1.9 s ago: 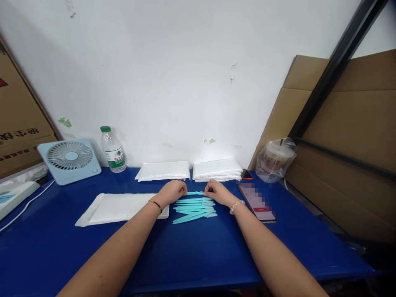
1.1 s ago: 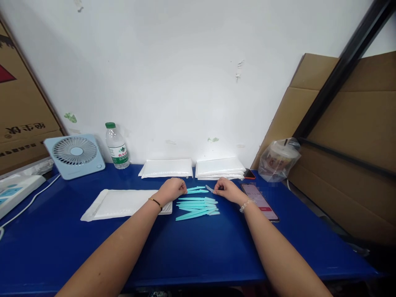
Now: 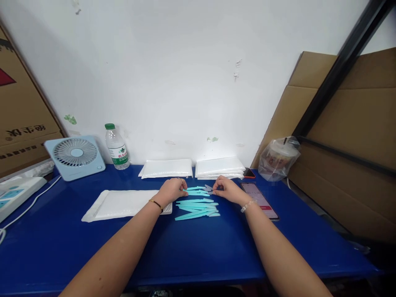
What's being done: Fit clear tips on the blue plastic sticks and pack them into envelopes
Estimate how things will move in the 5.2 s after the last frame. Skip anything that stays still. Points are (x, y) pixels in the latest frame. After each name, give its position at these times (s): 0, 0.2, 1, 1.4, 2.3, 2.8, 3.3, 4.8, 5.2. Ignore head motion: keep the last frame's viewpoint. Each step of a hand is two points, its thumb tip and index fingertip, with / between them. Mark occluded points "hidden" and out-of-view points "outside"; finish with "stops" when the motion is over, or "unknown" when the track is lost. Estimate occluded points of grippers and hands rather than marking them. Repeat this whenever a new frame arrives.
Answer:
left hand: (188, 195)/(185, 192) (192, 201)/(189, 200) (193, 204)/(191, 203) (187, 195)/(185, 195) (187, 196)/(185, 195) (196, 211)/(191, 210) (193, 206)/(191, 202) (191, 204)/(187, 203) (195, 218)/(192, 212)
right hand: (213, 194)/(214, 193) (210, 202)/(211, 200) (215, 205)/(216, 203) (215, 193)/(216, 192) (214, 197)/(216, 196) (209, 212)/(213, 209) (213, 208)/(215, 205) (216, 206)/(218, 206) (216, 203)/(216, 203)

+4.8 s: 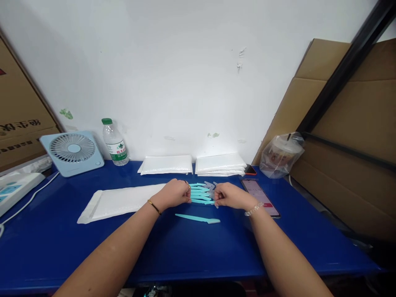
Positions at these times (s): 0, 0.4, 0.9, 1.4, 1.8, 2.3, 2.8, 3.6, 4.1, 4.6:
blue plastic stick: (197, 218) (200, 218) (202, 209) hidden hidden hidden hidden hidden hidden hidden
blue plastic stick: hidden hidden hidden hidden hidden (194, 182) (193, 183) (194, 184) (196, 189) (195, 215)
clear plastic tip: hidden hidden hidden hidden (218, 175) (218, 177) (211, 176) (212, 180) (206, 188) (212, 217)
left hand: (190, 201)/(187, 200) (195, 215)/(191, 209) (193, 212)/(192, 209) (195, 193)/(192, 197) (190, 185)/(189, 190) (190, 184)/(189, 187) (190, 183)/(189, 187) (191, 185)/(189, 187) (193, 189)/(191, 191) (196, 205)/(195, 202)
right hand: (216, 203)/(218, 203) (216, 200)/(216, 200) (215, 210)/(213, 208) (213, 192)/(215, 194) (219, 175)/(218, 175) (219, 172)/(218, 176) (214, 178)/(214, 175) (217, 180)/(217, 177) (208, 190)/(207, 187) (220, 206)/(222, 205)

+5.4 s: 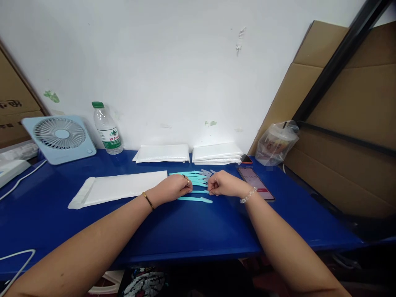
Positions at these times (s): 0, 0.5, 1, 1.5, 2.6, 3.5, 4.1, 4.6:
left hand: (192, 189)/(189, 195) (187, 185)/(186, 185) (187, 186)/(184, 188) (190, 189)/(187, 191) (190, 187)/(185, 189) (191, 186)/(189, 185) (188, 184)/(184, 187) (186, 185)/(182, 187)
right hand: (213, 194)/(212, 195) (217, 185)/(213, 184) (215, 189)/(212, 186) (209, 191)/(210, 191) (212, 187)/(211, 186) (212, 185)/(208, 184) (211, 188)/(212, 186) (211, 186)/(212, 186)

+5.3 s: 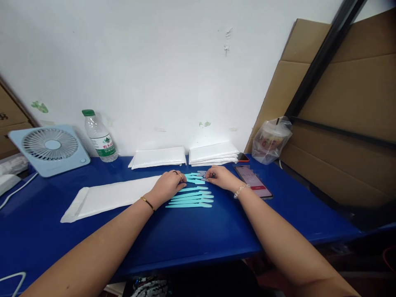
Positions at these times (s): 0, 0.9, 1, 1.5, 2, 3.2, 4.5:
left hand: (186, 184)/(186, 182) (186, 181)/(185, 183) (185, 180)/(185, 183) (188, 181)/(187, 185) (186, 186)/(185, 185) (186, 187)/(182, 189) (181, 173)/(181, 176)
right hand: (209, 180)/(207, 180) (210, 181)/(209, 181) (210, 181)/(209, 181) (207, 183)/(205, 182) (216, 171)/(215, 171) (208, 185)/(209, 184) (209, 170)/(211, 171)

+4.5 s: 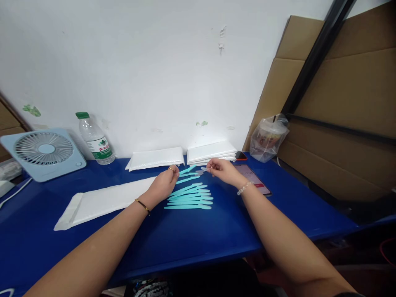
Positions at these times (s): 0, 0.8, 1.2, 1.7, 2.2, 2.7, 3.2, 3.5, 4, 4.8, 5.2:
bunch of blue plastic sticks: (190, 196) (190, 196) (190, 196) (190, 196) (190, 196) (190, 196) (190, 196) (193, 195) (194, 195) (190, 190) (187, 184)
left hand: (179, 174)/(179, 177) (185, 177)/(181, 185) (185, 178)/(184, 183) (189, 186)/(188, 188) (179, 182)/(178, 183) (181, 182)/(180, 181) (190, 188)/(185, 177) (191, 191)/(188, 179) (192, 205)/(190, 179) (186, 194)/(187, 185) (168, 159)/(180, 153)
right hand: (207, 170)/(208, 170) (205, 164)/(206, 165) (202, 167)/(203, 167) (205, 171)/(203, 171) (206, 179)/(206, 179) (199, 178)/(198, 179) (207, 176)/(197, 175) (204, 177)/(196, 177) (200, 178)/(195, 175) (197, 194)/(192, 187) (193, 190)/(189, 185)

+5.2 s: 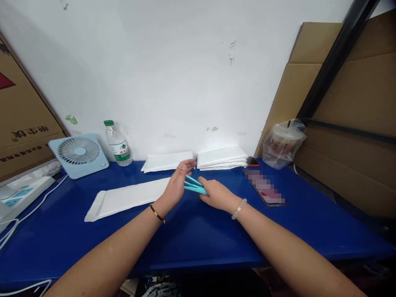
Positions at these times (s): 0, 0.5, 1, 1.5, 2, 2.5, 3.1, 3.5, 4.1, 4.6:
white padded envelope: (129, 198) (133, 197) (154, 189) (176, 181) (170, 191) (171, 186) (169, 191) (165, 196) (157, 203) (159, 197)
bunch of blue plastic sticks: (197, 186) (210, 171) (219, 164) (205, 180) (209, 181) (211, 184) (203, 181) (199, 194) (195, 196) (194, 186)
left hand: (180, 162)/(191, 157) (155, 187)/(153, 182) unknown
right hand: (202, 193)/(199, 188) (203, 176)/(204, 180) (210, 171)/(213, 174) (208, 194)/(208, 191) (215, 192)/(214, 190) (222, 187)/(219, 185) (212, 177)/(211, 178) (200, 187)/(193, 185) (205, 172)/(196, 175) (205, 182)/(204, 176)

